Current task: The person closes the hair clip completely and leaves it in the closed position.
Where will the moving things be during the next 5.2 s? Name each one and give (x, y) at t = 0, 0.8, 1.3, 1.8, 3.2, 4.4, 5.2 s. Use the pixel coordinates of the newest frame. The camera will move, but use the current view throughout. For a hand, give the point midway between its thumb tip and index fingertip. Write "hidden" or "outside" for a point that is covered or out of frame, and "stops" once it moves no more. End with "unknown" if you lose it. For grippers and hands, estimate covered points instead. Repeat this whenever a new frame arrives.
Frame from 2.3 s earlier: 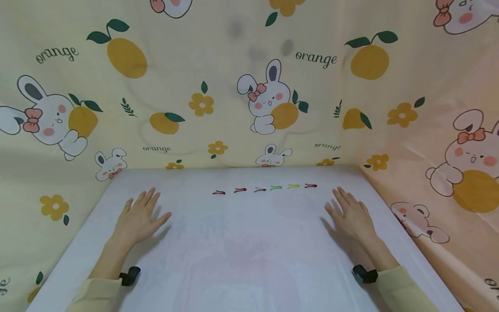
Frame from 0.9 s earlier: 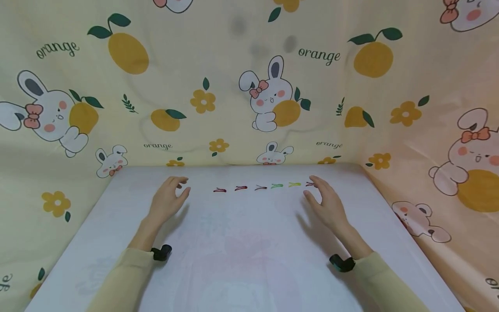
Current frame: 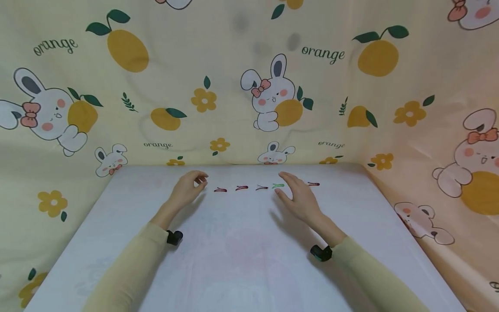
red snap hair clip: (221, 190) (221, 190) (221, 190) (222, 190) (222, 187) (238, 183) (244, 187)
left hand: (212, 180) (221, 186) (223, 189) (223, 191) (225, 188) (237, 184) (245, 187)
right hand: (282, 181) (263, 181) (252, 179) (244, 180) (232, 186) (248, 184) (255, 189)

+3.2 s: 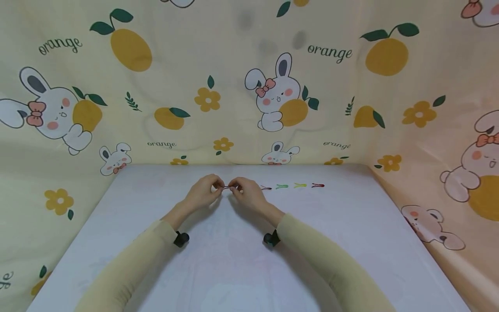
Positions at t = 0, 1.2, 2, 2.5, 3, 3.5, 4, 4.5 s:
red snap hair clip: (225, 187) (241, 183) (247, 188) (247, 191) (246, 194) stops
left hand: (228, 188) (240, 185) (248, 188) (248, 191) (247, 193) stops
right hand: (235, 187) (251, 185) (258, 190) (257, 192) (256, 195) stops

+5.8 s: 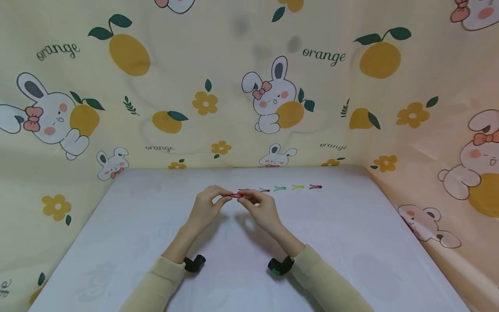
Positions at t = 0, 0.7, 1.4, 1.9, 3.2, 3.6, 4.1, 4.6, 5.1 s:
red snap hair clip: (235, 196) (218, 193) (209, 198) (206, 200) stops
left hand: (237, 197) (220, 194) (208, 198) (206, 201) (206, 204) (206, 204) (209, 201) (216, 192) (231, 187)
right hand: (244, 196) (227, 195) (217, 199) (215, 202) (215, 204) (216, 204) (222, 199) (240, 190) (253, 187)

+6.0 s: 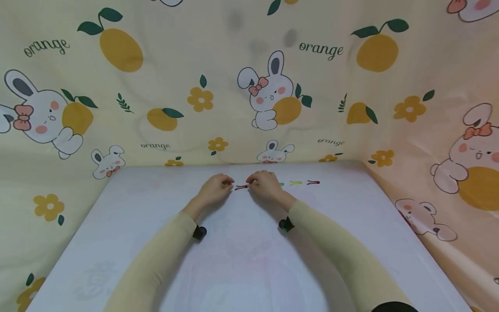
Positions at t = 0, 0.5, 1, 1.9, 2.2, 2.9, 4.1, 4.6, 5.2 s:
red snap hair clip: (241, 187) (240, 188) (240, 186) (241, 179) (241, 177) (243, 174) (248, 181) (247, 184) (247, 185)
left hand: (238, 184) (239, 186) (240, 187) (241, 181) (241, 178) (243, 172) (247, 182) stops

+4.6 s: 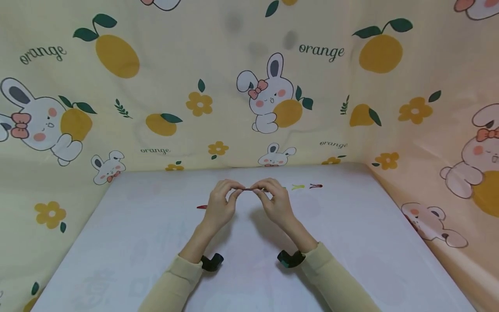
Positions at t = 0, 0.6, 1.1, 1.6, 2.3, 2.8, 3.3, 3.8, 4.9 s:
red snap hair clip: (247, 190) (246, 192) (246, 193) (248, 191) (245, 191) (242, 192) (238, 193) (230, 195) (222, 204)
left hand: (248, 190) (247, 192) (246, 192) (248, 190) (247, 192) (244, 193) (239, 194) (232, 196) (222, 205)
right hand: (258, 189) (256, 192) (256, 193) (257, 192) (254, 191) (250, 193) (245, 194) (238, 196) (230, 205)

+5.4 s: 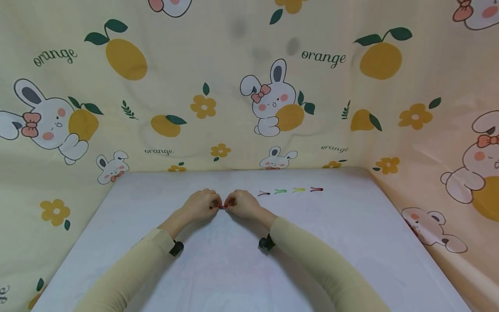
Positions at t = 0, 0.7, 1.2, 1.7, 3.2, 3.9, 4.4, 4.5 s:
left hand: (223, 208) (224, 206) (224, 201) (230, 192) (257, 192) (265, 194) stops
right hand: (230, 208) (231, 206) (238, 195) (254, 187) (272, 194) stops

